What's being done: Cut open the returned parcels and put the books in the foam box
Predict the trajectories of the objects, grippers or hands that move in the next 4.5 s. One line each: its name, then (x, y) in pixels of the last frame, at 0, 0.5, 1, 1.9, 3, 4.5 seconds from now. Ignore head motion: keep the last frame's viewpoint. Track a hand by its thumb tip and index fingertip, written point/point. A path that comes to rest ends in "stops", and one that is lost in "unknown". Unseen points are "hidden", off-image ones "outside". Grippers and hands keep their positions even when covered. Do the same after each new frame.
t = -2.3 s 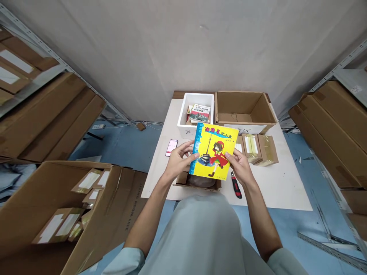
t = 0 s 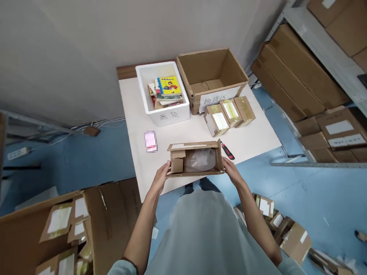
opened cardboard box with plastic wrap: (196, 159) (261, 190) (352, 272) hidden hidden hidden
small taped parcel with white label: (217, 121) (217, 121) (217, 121) (217, 121) (208, 139) (203, 149)
left hand: (172, 159)/(177, 162) (241, 174)/(237, 172) (324, 227)/(314, 226) (224, 154)/(218, 155) (201, 143)/(195, 136) (189, 161)/(191, 160)
right hand: (220, 157)/(216, 158) (287, 216)/(275, 206) outside (233, 134)/(231, 134) (224, 138)/(222, 138) (221, 149)/(219, 150)

